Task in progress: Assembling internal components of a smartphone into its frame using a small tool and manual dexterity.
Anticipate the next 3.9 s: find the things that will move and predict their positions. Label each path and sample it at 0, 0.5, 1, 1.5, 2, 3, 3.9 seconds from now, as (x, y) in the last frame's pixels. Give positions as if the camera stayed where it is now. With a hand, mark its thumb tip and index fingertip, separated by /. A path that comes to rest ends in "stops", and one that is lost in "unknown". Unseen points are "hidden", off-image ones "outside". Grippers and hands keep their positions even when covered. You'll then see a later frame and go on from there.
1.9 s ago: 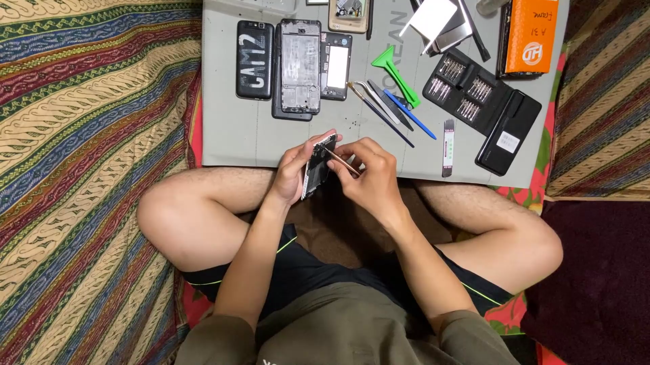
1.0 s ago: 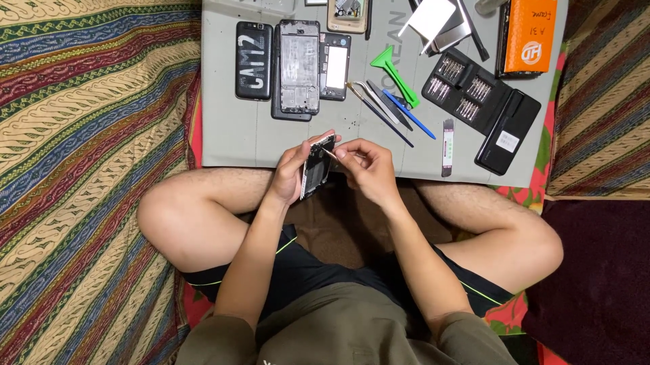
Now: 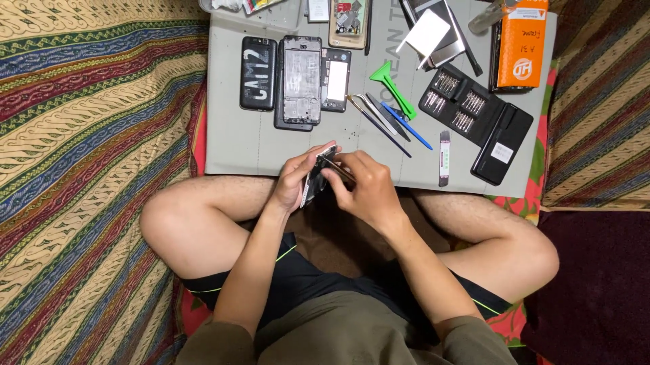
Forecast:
small gold precision screwdriver: (341, 170) (343, 171) (343, 169) (344, 169) (346, 169) (353, 161) (358, 161)
left hand: (312, 154)/(332, 144) (316, 156)/(335, 144) (314, 154)/(333, 142) (315, 154)/(334, 143) (309, 148)/(330, 139) (305, 143)/(332, 144) (307, 143)/(334, 148)
right hand: (327, 170)/(334, 161) (332, 171)/(339, 164) (333, 169)/(338, 164) (338, 165)/(341, 165) (336, 159)/(337, 165) (334, 161)/(343, 150) (340, 161)/(349, 155)

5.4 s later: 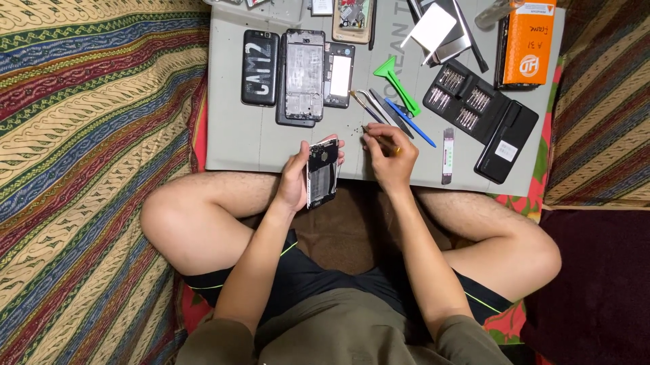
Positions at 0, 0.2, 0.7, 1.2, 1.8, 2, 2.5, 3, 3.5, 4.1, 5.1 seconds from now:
small gold precision screwdriver: (383, 142) (381, 146) (381, 147) (379, 150) (379, 151) (379, 152) (383, 152) (387, 151) (368, 168) (348, 173) (351, 166)
right hand: (368, 133)/(373, 133) (364, 134)/(366, 134) (373, 138)/(370, 132) (373, 146)/(369, 138) (376, 145)/(367, 131) (376, 146)/(366, 131) (380, 147)/(368, 129) (383, 147)/(375, 125) (364, 164)/(373, 154) (338, 170)/(340, 161) (344, 163)/(346, 157)

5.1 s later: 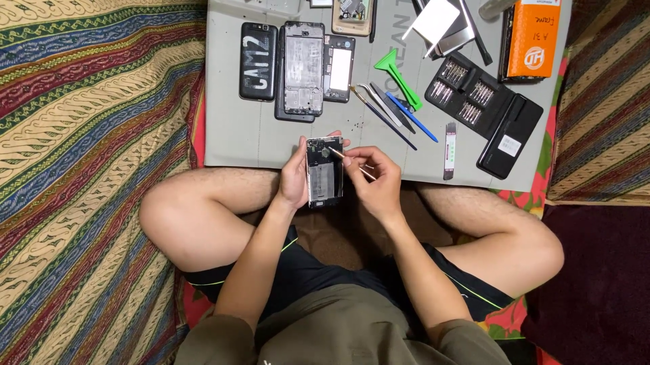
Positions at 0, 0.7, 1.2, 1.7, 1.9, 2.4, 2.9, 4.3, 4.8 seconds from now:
small gold precision screwdriver: (351, 162) (342, 169) (342, 167) (345, 172) (345, 172) (350, 175) (348, 175) (348, 172) (354, 171)
left hand: (302, 138)/(339, 132) (304, 139)/(338, 131) (306, 140)/(340, 132) (313, 144)/(340, 133) (314, 146)/(339, 132) (321, 151)/(340, 135) (316, 149)/(338, 138) (319, 150)/(340, 134) (320, 146)/(349, 139)
right hand: (345, 159)/(346, 153) (332, 163)/(332, 158) (334, 162)/(335, 157) (337, 168)/(337, 163) (337, 168)/(336, 164) (340, 173)/(341, 166) (338, 169)/(337, 170) (340, 170)/(342, 165) (337, 166)/(338, 167)

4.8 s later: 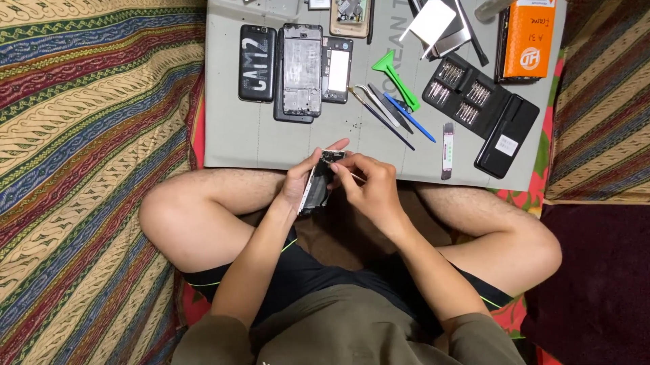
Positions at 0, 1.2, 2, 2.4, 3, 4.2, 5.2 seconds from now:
opened smartphone with white rim: (320, 182) (320, 185) (315, 205) (311, 209) stops
small gold precision screwdriver: (348, 171) (346, 175) (343, 189) (342, 190) (342, 193) (342, 190) (345, 188)
left hand: (315, 149)/(343, 141) (319, 150)/(345, 143) (326, 148)/(330, 183) (332, 157)/(324, 184) (332, 161)/(324, 189) (329, 155)/(325, 188) (335, 156)/(331, 183)
right hand: (331, 167)/(332, 168) (338, 165)/(334, 172) (338, 182)/(337, 193) (333, 185)/(332, 190) (330, 190)/(331, 189) (335, 188)/(339, 192) (341, 182)/(343, 190)

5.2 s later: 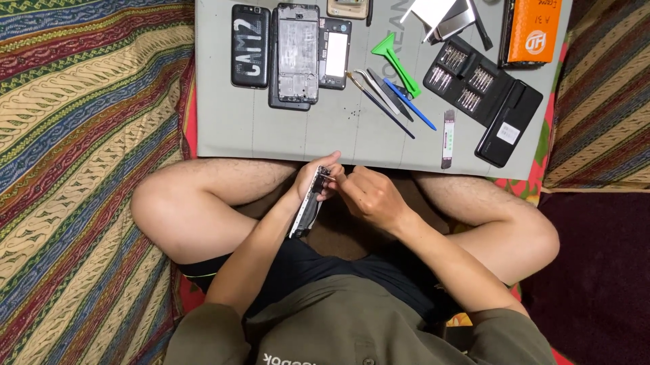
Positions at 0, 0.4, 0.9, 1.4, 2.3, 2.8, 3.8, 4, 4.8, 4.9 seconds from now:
small gold precision screwdriver: (344, 181) (346, 183) (347, 179) (348, 179) (333, 159) (336, 165) (338, 184) stops
left hand: (334, 147)/(329, 175) (338, 159)/(331, 182) (333, 147)/(332, 175) (323, 143)/(322, 176) (318, 150)/(314, 178) (320, 143)/(319, 169) (317, 142)/(316, 178) (320, 144)/(317, 178) (327, 145)/(321, 178) (328, 148)/(322, 180)
right hand: (340, 176)/(343, 184) (343, 178)/(340, 180) (339, 182)/(347, 173) (332, 182)/(341, 174) (321, 165)/(317, 155) (320, 171)/(319, 163) (334, 184)/(332, 167) (323, 187)/(323, 178) (329, 185)/(328, 179) (330, 185)/(330, 178)

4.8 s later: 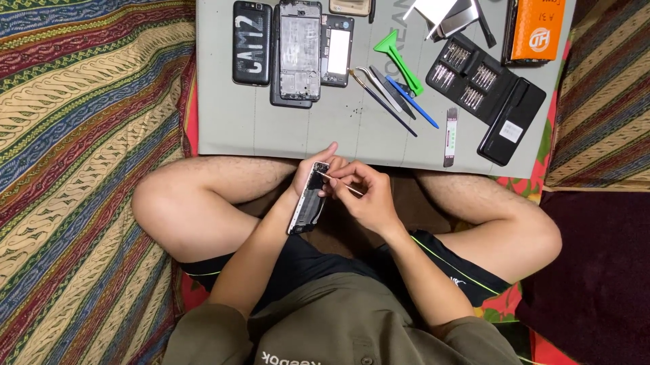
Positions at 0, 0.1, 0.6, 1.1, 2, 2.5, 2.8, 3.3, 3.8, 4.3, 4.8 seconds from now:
left hand: (331, 141)/(324, 175) (332, 144)/(325, 176) (342, 154)/(332, 183) (343, 156)/(336, 181) (339, 155)/(329, 180) (342, 152)/(337, 179) (341, 150)/(329, 179) (342, 150)/(329, 178) (342, 150)/(332, 182) (345, 153)/(335, 184) (340, 150)/(330, 181)
right hand: (332, 182)/(332, 176) (333, 181)/(334, 175) (342, 184)/(343, 182) (346, 182)/(338, 185) (334, 185)/(338, 186) (336, 188)/(341, 185) (334, 186)/(340, 187) (335, 185)/(337, 189) (347, 186)/(346, 189) (347, 183)/(340, 186) (348, 169)/(350, 199)

